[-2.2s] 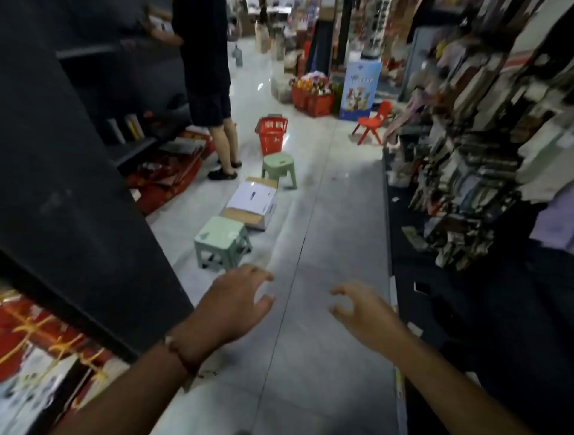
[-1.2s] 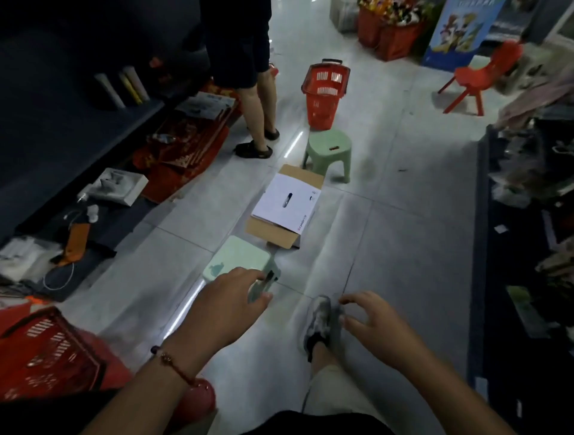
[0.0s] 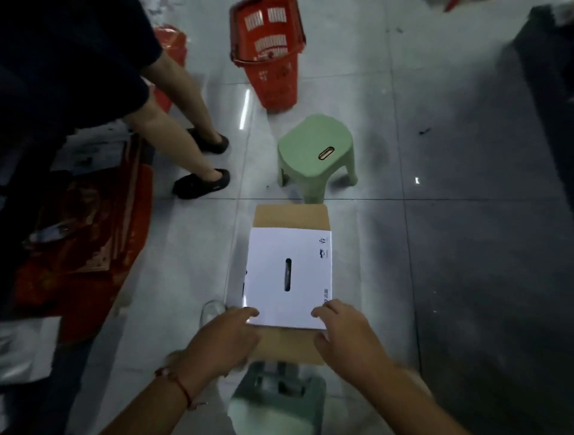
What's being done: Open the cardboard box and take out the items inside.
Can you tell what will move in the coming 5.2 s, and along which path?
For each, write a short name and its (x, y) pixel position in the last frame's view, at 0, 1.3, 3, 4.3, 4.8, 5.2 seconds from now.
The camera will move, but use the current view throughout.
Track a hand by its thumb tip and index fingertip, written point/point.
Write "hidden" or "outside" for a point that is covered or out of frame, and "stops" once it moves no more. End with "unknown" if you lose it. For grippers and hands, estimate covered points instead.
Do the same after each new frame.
cardboard box with white lid: (289, 280) (285, 282) (290, 279) (262, 299) (288, 275) (292, 272)
left hand: (260, 327)/(259, 307) (248, 308)/(249, 310) (265, 323)/(263, 292) unknown
right hand: (315, 326)/(309, 306) (279, 334)/(283, 317) (311, 323)/(327, 306) (213, 336)/(206, 326) (276, 320)/(272, 309) (324, 316)/(336, 307)

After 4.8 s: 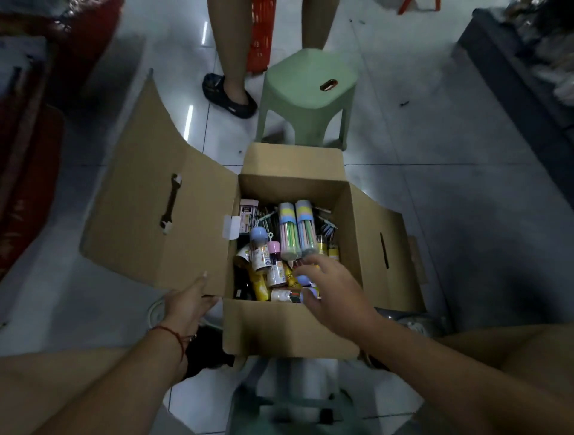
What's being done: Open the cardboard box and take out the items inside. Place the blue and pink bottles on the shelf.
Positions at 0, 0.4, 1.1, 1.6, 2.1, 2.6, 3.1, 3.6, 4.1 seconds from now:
cardboard box with white lid: (291, 242) (293, 241) (307, 231) (302, 232) stops
blue-capped marker bottle: (260, 249) (260, 249) (260, 249) (276, 232) (277, 230) (243, 65) hidden hidden hidden
blue-capped marker bottle: (289, 295) (289, 295) (289, 295) (309, 267) (312, 262) (372, 44) hidden hidden hidden
left hand: (210, 270)/(208, 281) (205, 269)/(213, 280) (253, 259)/(244, 253) (292, 250)/(284, 237) (293, 231)/(273, 223) (258, 24)/(259, 45) unknown
right hand: (305, 290)/(296, 273) (354, 293)/(366, 280) (377, 279)/(380, 259) (312, 276)/(310, 264) (317, 272)/(318, 262) (374, 104)/(367, 117) unknown

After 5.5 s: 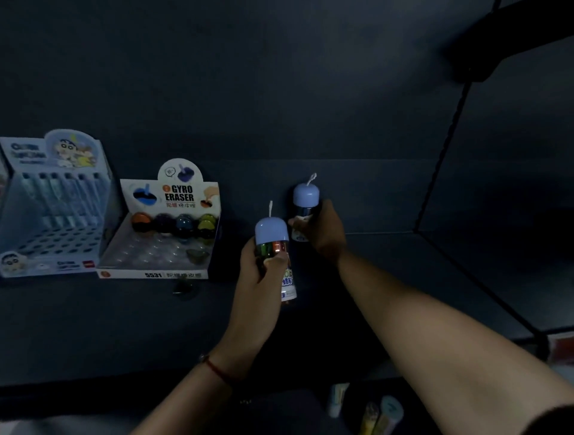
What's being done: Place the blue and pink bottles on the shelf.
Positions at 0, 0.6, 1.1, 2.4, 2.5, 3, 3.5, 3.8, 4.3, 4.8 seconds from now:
blue-capped marker bottle: (275, 258) (323, 273) (326, 251) (309, 227) stops
left hand: (282, 251)/(273, 229) (332, 287)/(317, 237) (285, 317)/(291, 287) (291, 353)/(303, 331) (317, 398)/(334, 374) unknown
right hand: (289, 221)/(309, 212) (307, 319)/(321, 278) (311, 281)/(323, 250) (348, 347)/(357, 313) outside/(405, 403) unknown

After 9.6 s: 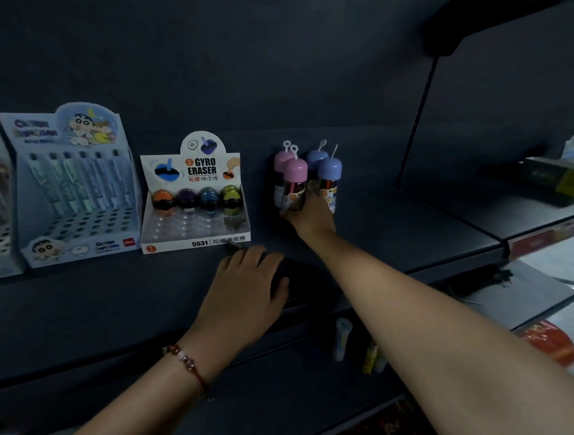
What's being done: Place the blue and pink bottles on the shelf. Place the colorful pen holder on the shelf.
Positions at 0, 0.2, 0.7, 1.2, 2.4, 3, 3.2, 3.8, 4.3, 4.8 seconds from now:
blue-capped marker bottle: hidden hidden hidden hidden outside outside hidden outside (407, 239) (339, 206)
pastel striped pencil tube: hidden hidden hidden outside outside outside hidden (528, 425) (289, 252) (267, 246)
left hand: (285, 279)/(278, 260) (283, 278)/(279, 258) (397, 404)/(400, 362) outside outside outside unknown
right hand: (281, 213)/(294, 195) (288, 224)/(295, 202) (470, 428)/(462, 375) outside outside unknown

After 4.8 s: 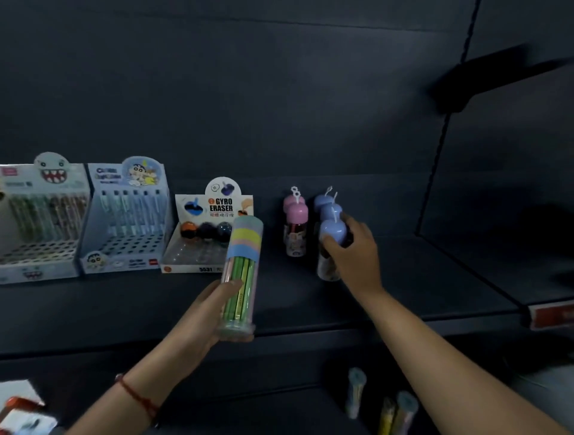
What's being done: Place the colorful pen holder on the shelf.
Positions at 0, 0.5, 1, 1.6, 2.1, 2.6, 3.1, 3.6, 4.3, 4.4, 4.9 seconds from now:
blue-capped marker bottle: (331, 249) (339, 241) (341, 239) (341, 239) (341, 239) (341, 239) (341, 239) (341, 239) hidden hidden hidden
pastel striped pencil tube: (240, 278) (246, 279) (272, 311) (372, 277) (393, 247) (378, 223) (355, 208) (352, 203) hidden hidden hidden
left hand: (241, 282)/(246, 285) (242, 287)/(253, 286) (278, 274)/(304, 317) (382, 245)/(380, 209) (425, 220)/(401, 192) (354, 248)/(354, 211) (346, 256)/(349, 220) (354, 255)/(350, 218) outside unknown
right hand: (325, 237)/(337, 215) (331, 252)/(337, 240) (290, 302)/(289, 260) (365, 298)/(360, 264) (375, 283)/(383, 255) (369, 254)/(374, 228) (348, 240)/(351, 222) (354, 241)/(359, 223) unknown

